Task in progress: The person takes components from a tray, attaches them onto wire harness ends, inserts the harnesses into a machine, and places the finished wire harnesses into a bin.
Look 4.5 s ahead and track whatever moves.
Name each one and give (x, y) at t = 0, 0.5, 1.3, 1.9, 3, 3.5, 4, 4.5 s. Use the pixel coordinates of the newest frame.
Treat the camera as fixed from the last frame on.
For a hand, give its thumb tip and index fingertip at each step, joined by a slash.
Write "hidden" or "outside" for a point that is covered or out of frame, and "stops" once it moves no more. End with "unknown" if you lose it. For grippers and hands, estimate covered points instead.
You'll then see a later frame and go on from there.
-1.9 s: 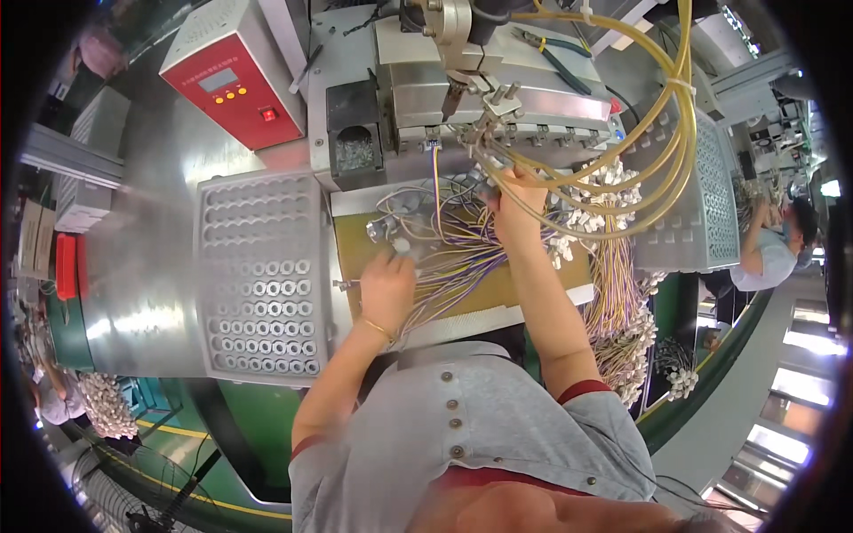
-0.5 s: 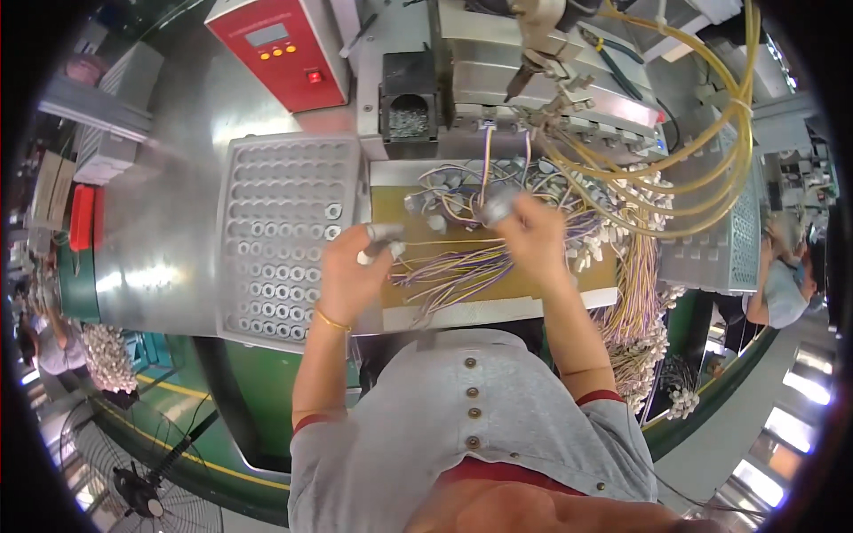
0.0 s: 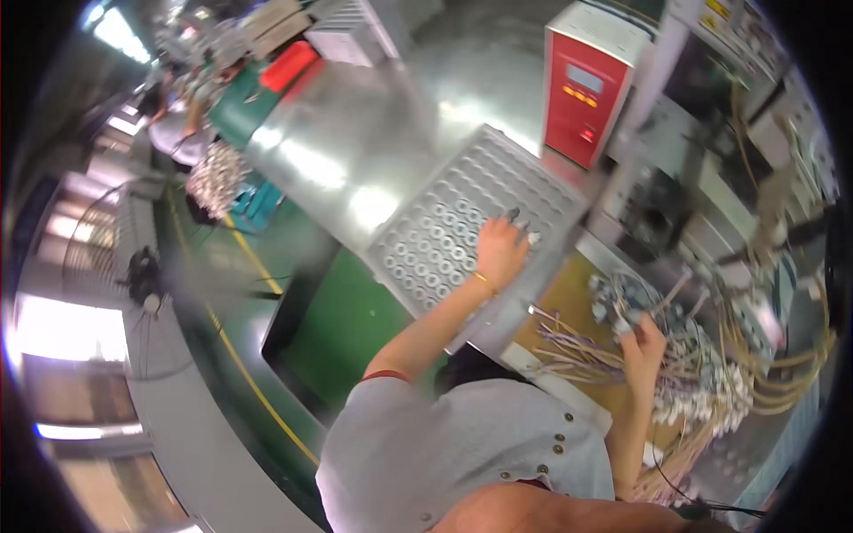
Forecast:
purple and yellow wire harness: (653, 346) (658, 348) (666, 356) (665, 354) (698, 355) (703, 345) (708, 335) (714, 324)
purple and yellow wire harness: hidden hidden hidden hidden (627, 351) (671, 360) (669, 360) (660, 368)
small round metal component: (520, 224) (569, 260) (606, 318) (618, 311) (713, 317) hidden hidden hidden
small round metal component: hidden hidden hidden hidden hidden hidden (447, 204) (608, 321)
left hand: (536, 250)/(534, 231) (567, 263)/(574, 250) (597, 332)/(611, 304) (611, 304)/(619, 297) (575, 328)/(589, 329) (494, 228)/(488, 218) (456, 209)/(443, 197) (602, 330)/(613, 306)
right hand: (621, 327)/(619, 319) (624, 330)/(622, 320) (622, 336)/(633, 341) (622, 330)/(624, 322) (708, 324)/(702, 328) (630, 342)/(630, 340) stops

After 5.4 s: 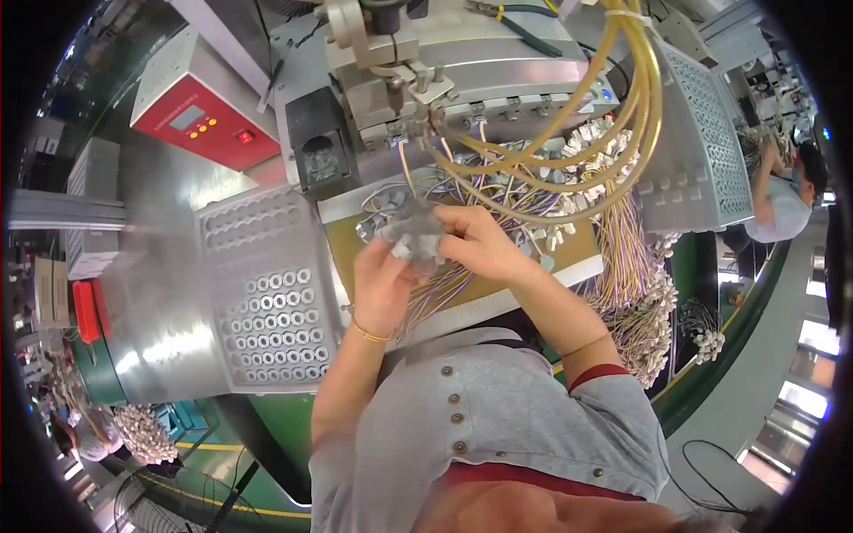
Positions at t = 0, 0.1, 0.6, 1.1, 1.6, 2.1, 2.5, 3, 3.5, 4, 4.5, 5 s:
purple and yellow wire harness: (480, 237) (501, 218) (527, 188) (523, 150) stops
purple and yellow wire harness: hidden hidden hidden (429, 260) (441, 264) (504, 235) (471, 249) (484, 258) (476, 258) (556, 194) (548, 181) hidden
small round metal component: (416, 237) (446, 219) (526, 131) hidden hidden hidden hidden hidden hidden hidden hidden hidden
small round metal component: hidden hidden hidden hidden hidden (244, 293) (296, 269) (405, 269) (407, 259) (571, 145) (556, 121) hidden
left hand: (406, 248)/(416, 222) (424, 249)/(431, 221) (419, 271)/(424, 262) (356, 286)/(360, 262) (371, 298)/(377, 279) (264, 283)/(251, 284) (298, 277)/(289, 258) (406, 287)/(394, 248) (400, 268)/(400, 248) (438, 275)/(443, 255) (372, 260)/(370, 243) (366, 286)/(372, 267)
right hand: (437, 250)/(425, 239) (462, 217)/(453, 208) (537, 131)/(533, 137) (606, 113)/(611, 103) (588, 142)/(590, 135) (457, 262)/(452, 259) (418, 264)/(415, 256) (425, 262)/(434, 261) (424, 269)/(422, 262) (566, 148)/(564, 150) (568, 122)/(558, 127) (509, 220)/(506, 206)

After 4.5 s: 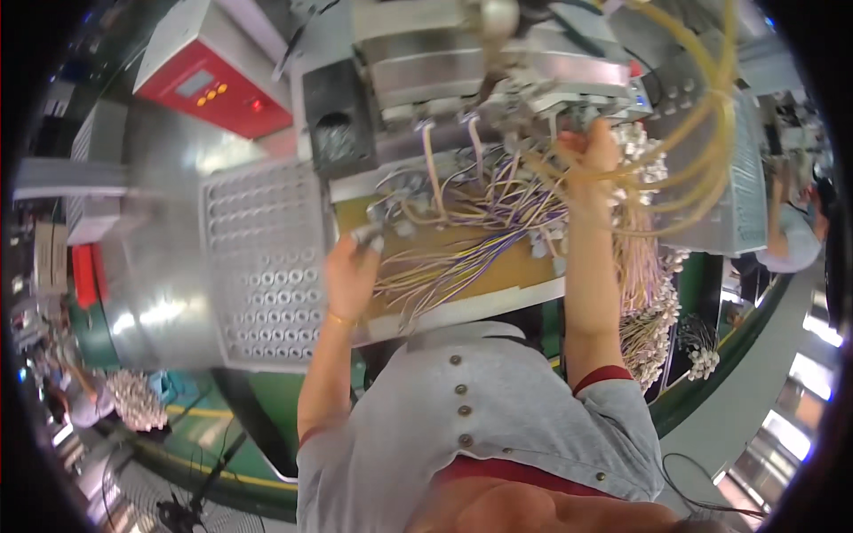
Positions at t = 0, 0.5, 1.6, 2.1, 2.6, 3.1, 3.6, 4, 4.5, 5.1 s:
purple and yellow wire harness: hidden (447, 256) (507, 256) (509, 253) (512, 248) (515, 250) (507, 256) (523, 254) (592, 199) (583, 183)
small round metal component: hidden hidden (407, 253) (437, 259) (446, 264) (450, 257) (440, 252) (459, 247) (620, 145) (596, 136)
left hand: (378, 245)/(377, 228) (370, 273)/(377, 253) (401, 265)/(392, 232) (435, 276)/(429, 237) (443, 279)/(439, 244) (437, 271)/(443, 239) (420, 244)/(432, 232) (446, 247)/(457, 229) (446, 264)/(455, 254) (385, 258)/(388, 244)
right hand: (594, 122)/(582, 126) (525, 218)/(523, 203) (451, 257)/(474, 256) (460, 258)/(475, 255) (472, 262)/(479, 255) (475, 260)/(493, 254) (464, 264)/(475, 261) (477, 251)/(480, 249) (625, 153)/(618, 160) (611, 135)/(604, 135)

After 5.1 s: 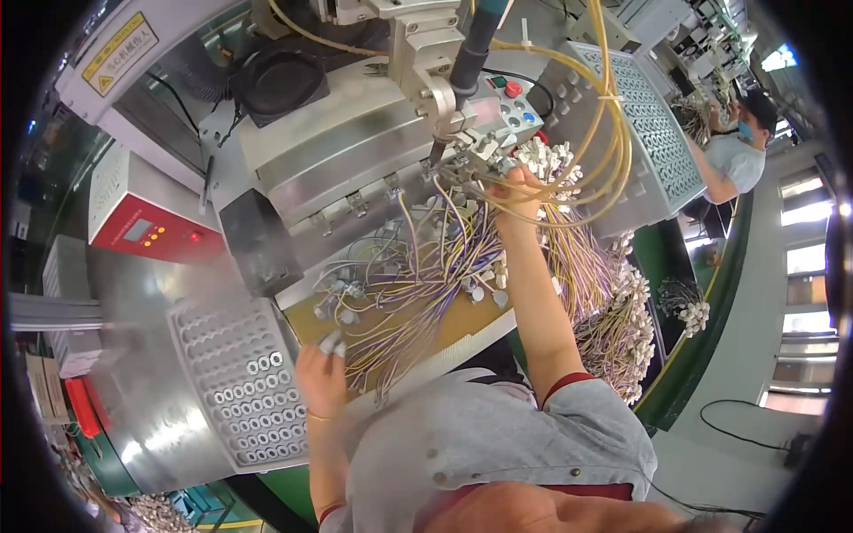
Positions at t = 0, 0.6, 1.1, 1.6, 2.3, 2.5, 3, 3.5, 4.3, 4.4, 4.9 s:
purple and yellow wire harness: hidden hidden (384, 338) (393, 324) (390, 321) (397, 326) (399, 324) (396, 332) (381, 277) (379, 277) (356, 283)
small round metal component: hidden hidden hidden hidden (307, 355) (330, 356) (342, 356) (334, 353) (341, 243) (339, 244) (324, 245)
left hand: (341, 347)/(339, 334) (314, 358)/(308, 343) (324, 374)/(313, 359) (302, 369)/(294, 353) (312, 355)/(300, 335) (340, 359)/(328, 337) (351, 358)/(333, 333) (329, 350)/(329, 335) (382, 348)/(385, 333) (377, 346)/(381, 333) (343, 354)/(346, 341)
right hand: (512, 164)/(507, 167) (526, 191)/(527, 187) (349, 355)/(335, 349) (350, 347)/(342, 339) (353, 337)/(352, 333) (356, 343)/(353, 338) (369, 341)/(370, 334) (355, 351)/(354, 345) (360, 237)/(357, 241) (359, 237)/(357, 242) (344, 234)/(341, 246)

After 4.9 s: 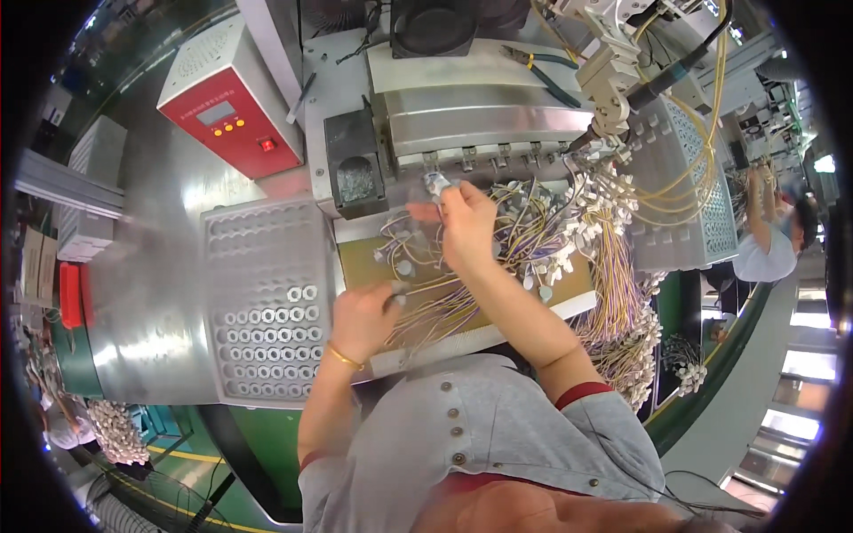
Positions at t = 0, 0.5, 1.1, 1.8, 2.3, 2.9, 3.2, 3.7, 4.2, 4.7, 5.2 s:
purple and yellow wire harness: (449, 227) (450, 209) stops
purple and yellow wire harness: (446, 282) (470, 278) (475, 260) (475, 271) (475, 272) (480, 266) (493, 235) (481, 226) (470, 207) (484, 223) (487, 220)
purple and yellow wire harness: hidden hidden hidden hidden hidden hidden hidden (467, 291) (436, 278) (441, 276) (453, 273)
small round metal component: hidden hidden (281, 295) (389, 274) (412, 282) (427, 262) (480, 181) (463, 173) (464, 164) (470, 172) (471, 165)
left hand: (392, 300)/(400, 288) (377, 291)/(373, 270) (296, 295)/(277, 285) (392, 289)/(384, 256) (408, 295)/(400, 265) (417, 278)/(420, 252) (447, 310)/(452, 289) (407, 313)/(417, 301) (376, 299)/(373, 282) (380, 296)/(378, 279) (390, 307)/(390, 288)
right hand: (444, 181)/(436, 192) (427, 269)/(428, 264) (424, 276)/(421, 269) (418, 274)/(424, 271) (429, 282)/(444, 277) (437, 263)/(434, 257) (489, 186)/(487, 190) (471, 178)/(474, 189) (481, 181)/(482, 199) (475, 180)/(468, 186) (480, 174)/(476, 191)

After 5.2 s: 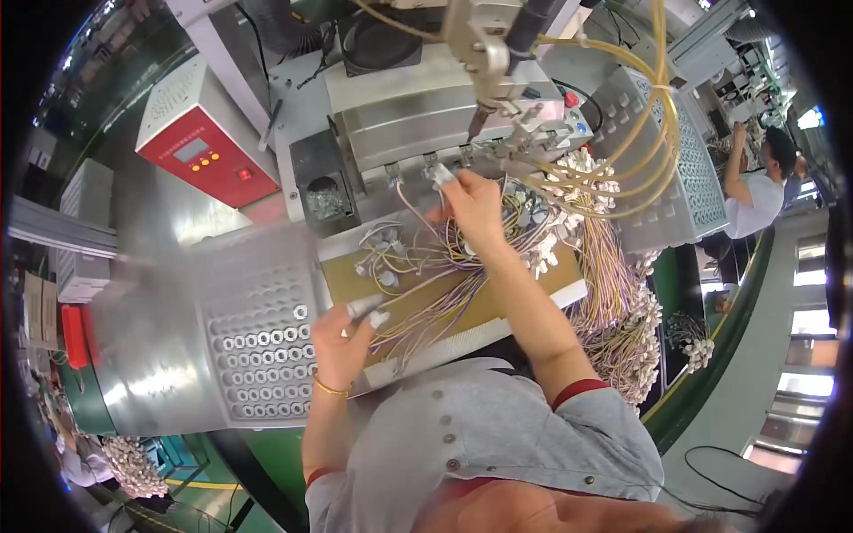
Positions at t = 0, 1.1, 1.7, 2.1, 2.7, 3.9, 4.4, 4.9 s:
purple and yellow wire harness: (460, 224) hidden hidden hidden hidden (442, 208) stops
purple and yellow wire harness: (433, 280) (460, 281) (455, 273) (455, 275) (462, 284) (481, 229) hidden hidden
purple and yellow wire harness: hidden hidden hidden hidden hidden (441, 283) (436, 300) (471, 286)
small round metal component: hidden hidden (286, 319) (373, 294) (403, 294) (472, 177) hidden hidden
left hand: (375, 319)/(373, 301) (373, 323)/(374, 309) (301, 316)/(283, 313) (372, 308)/(367, 280) (396, 306)/(390, 285) (386, 317)/(391, 304) (367, 322)/(361, 303) (231, 349)/(216, 355)
right hand: (447, 180)/(446, 196) (428, 273)/(425, 258) (410, 287)/(405, 278) (406, 286)/(412, 280) (415, 300)/(417, 290) (476, 173)/(476, 184) (401, 309)/(397, 303) (417, 302)/(419, 295)

